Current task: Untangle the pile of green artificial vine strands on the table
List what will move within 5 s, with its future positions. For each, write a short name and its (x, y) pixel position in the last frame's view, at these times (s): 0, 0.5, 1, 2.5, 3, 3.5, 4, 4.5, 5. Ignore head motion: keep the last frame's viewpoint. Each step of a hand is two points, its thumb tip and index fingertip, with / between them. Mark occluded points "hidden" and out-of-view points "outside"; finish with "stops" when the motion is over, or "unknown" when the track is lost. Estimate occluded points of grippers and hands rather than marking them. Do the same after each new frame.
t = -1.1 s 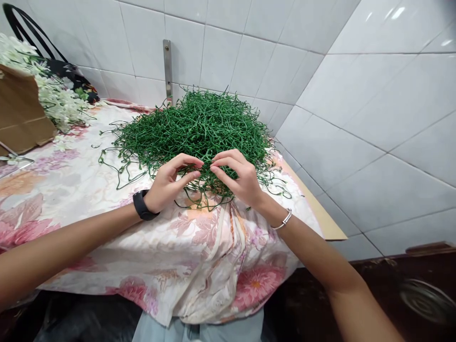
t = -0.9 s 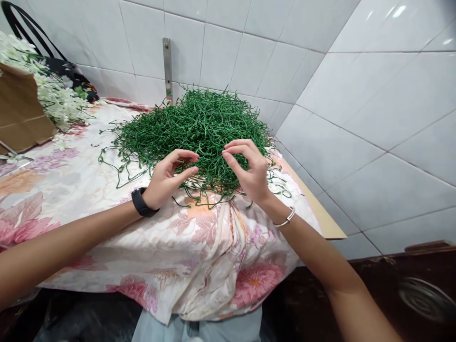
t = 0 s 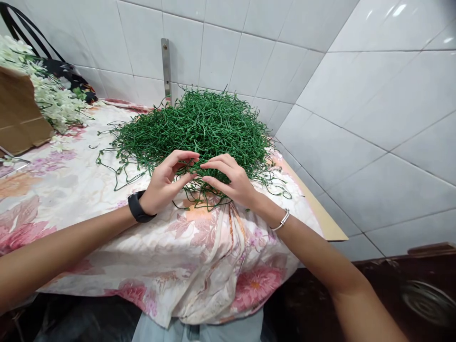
left hand: (196, 174)/(199, 156) (201, 177)/(205, 160) (192, 171)/(201, 161) (202, 181)/(201, 174) (198, 175)/(201, 173) (201, 183)/(201, 183) (205, 183)/(208, 184) (205, 189)/(205, 185) (205, 187)/(207, 183)
right hand: (205, 179)/(202, 169) (211, 174)/(210, 173) (212, 177)/(210, 179) (209, 178)/(205, 179) (212, 173)/(203, 170) (207, 180)/(202, 170) (213, 171)/(217, 157) (215, 174)/(217, 161) (216, 175)/(220, 159)

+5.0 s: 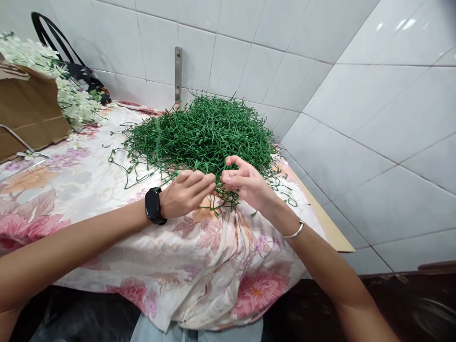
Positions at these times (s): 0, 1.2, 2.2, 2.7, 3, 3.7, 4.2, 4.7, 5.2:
green artificial vine strand: (219, 182) (221, 184) (275, 150) hidden hidden hidden hidden hidden hidden
left hand: (212, 190)/(215, 187) (215, 186)/(213, 184) (206, 179)/(205, 177) (190, 156)/(190, 153) (190, 153)/(190, 146) (223, 155)/(227, 144) (214, 159)/(219, 154) (209, 157)/(216, 150) (207, 149)/(210, 147)
right hand: (224, 179)/(229, 164) (229, 173)/(236, 164) (282, 139)/(285, 134) (239, 161)/(233, 152) (246, 148)/(236, 148) (227, 156)/(227, 154) (231, 160)/(228, 165) (229, 162)/(229, 162) (226, 161)/(224, 161)

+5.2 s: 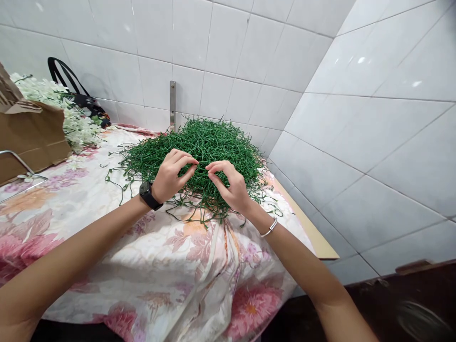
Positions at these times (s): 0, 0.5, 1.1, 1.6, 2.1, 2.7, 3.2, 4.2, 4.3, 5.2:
green artificial vine strand: (202, 167) (204, 174) (202, 177) (208, 179) (208, 181) (209, 177) (209, 175) (206, 180) (207, 179) (212, 184)
left hand: (195, 166)/(198, 165) (203, 173)/(200, 172) (202, 177)/(200, 180) (204, 179)/(208, 176) (204, 181)/(209, 179) (200, 177)/(212, 176) (205, 178)/(208, 174) (202, 184)/(205, 184) (207, 183)/(204, 184) (208, 188)/(206, 190)
right hand: (212, 176)/(210, 176) (209, 180)/(209, 179) (206, 186)/(211, 189) (208, 185)/(214, 188) (209, 186)/(212, 188) (207, 181)/(211, 184) (210, 176)/(213, 179) (213, 177)/(210, 180) (213, 178)/(209, 182) (216, 168)/(220, 190)

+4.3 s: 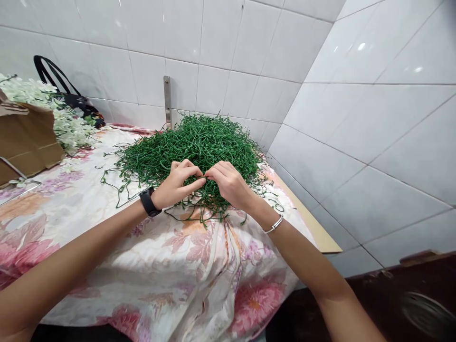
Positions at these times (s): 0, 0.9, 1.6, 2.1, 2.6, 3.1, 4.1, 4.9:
green artificial vine strand: (204, 177) (210, 182) (215, 182) (219, 179) (218, 180) (316, 134) hidden hidden
left hand: (204, 181)/(202, 181) (205, 186)/(204, 187) (207, 187)/(208, 191) (209, 187)/(210, 190) (211, 187)/(210, 192) (204, 183)/(203, 190) (199, 174)/(201, 157) (199, 174)/(204, 167)
right hand: (211, 175)/(207, 179) (213, 165)/(218, 188) (214, 161)/(221, 180) (223, 154)/(234, 168) (218, 159)/(235, 168) (299, 116)/(308, 144) (222, 170)/(219, 168) (217, 181)/(210, 171)

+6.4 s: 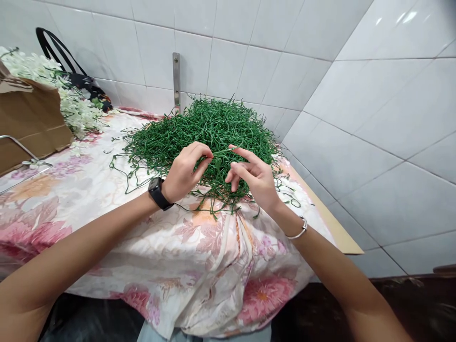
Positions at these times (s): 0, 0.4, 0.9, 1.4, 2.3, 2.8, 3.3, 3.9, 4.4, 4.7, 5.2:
green artificial vine strand: (222, 152) (228, 157) (224, 164) (225, 164) (227, 165) (226, 165) (227, 164) (224, 162) (222, 167) (222, 169) (221, 171)
left hand: (210, 159)/(214, 160) (212, 163)/(216, 164) (224, 175)/(219, 166) (223, 174)/(218, 164) (219, 173)/(219, 169) (214, 173)/(217, 170) (217, 174)/(225, 169) (216, 172)/(222, 165) (218, 172)/(218, 170) (218, 173)/(220, 170) (221, 179)/(217, 174)
right hand: (234, 164)/(230, 147) (225, 173)/(222, 162) (226, 175)/(224, 166) (227, 174)/(225, 168) (225, 177)/(224, 170) (223, 178)/(219, 170) (230, 172)/(222, 169) (230, 169)/(224, 165) (230, 172)/(223, 171) (231, 172)/(226, 171) (224, 179)/(220, 164)

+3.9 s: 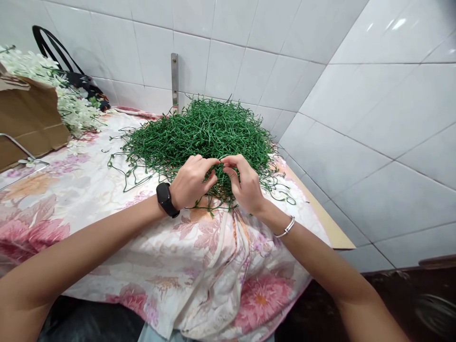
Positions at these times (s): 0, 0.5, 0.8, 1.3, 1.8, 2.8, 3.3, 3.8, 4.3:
green artificial vine strand: (222, 161) (219, 166) (220, 168) (219, 170) (219, 172) (228, 175) (228, 174) (226, 173) hidden
left hand: (214, 170)/(220, 163) (216, 170)/(216, 168) (216, 172)/(218, 168) (218, 178)/(215, 172) (219, 179)/(215, 176) (227, 181)/(226, 181) (226, 181)/(229, 181) (223, 179)/(226, 182) (220, 182)/(223, 186)
right hand: (228, 168)/(222, 163) (227, 171)/(221, 169) (228, 170)/(224, 170) (222, 177)/(218, 162) (225, 179)/(216, 166) (224, 163)/(239, 160) (223, 164)/(240, 160) (221, 162)/(237, 153) unknown

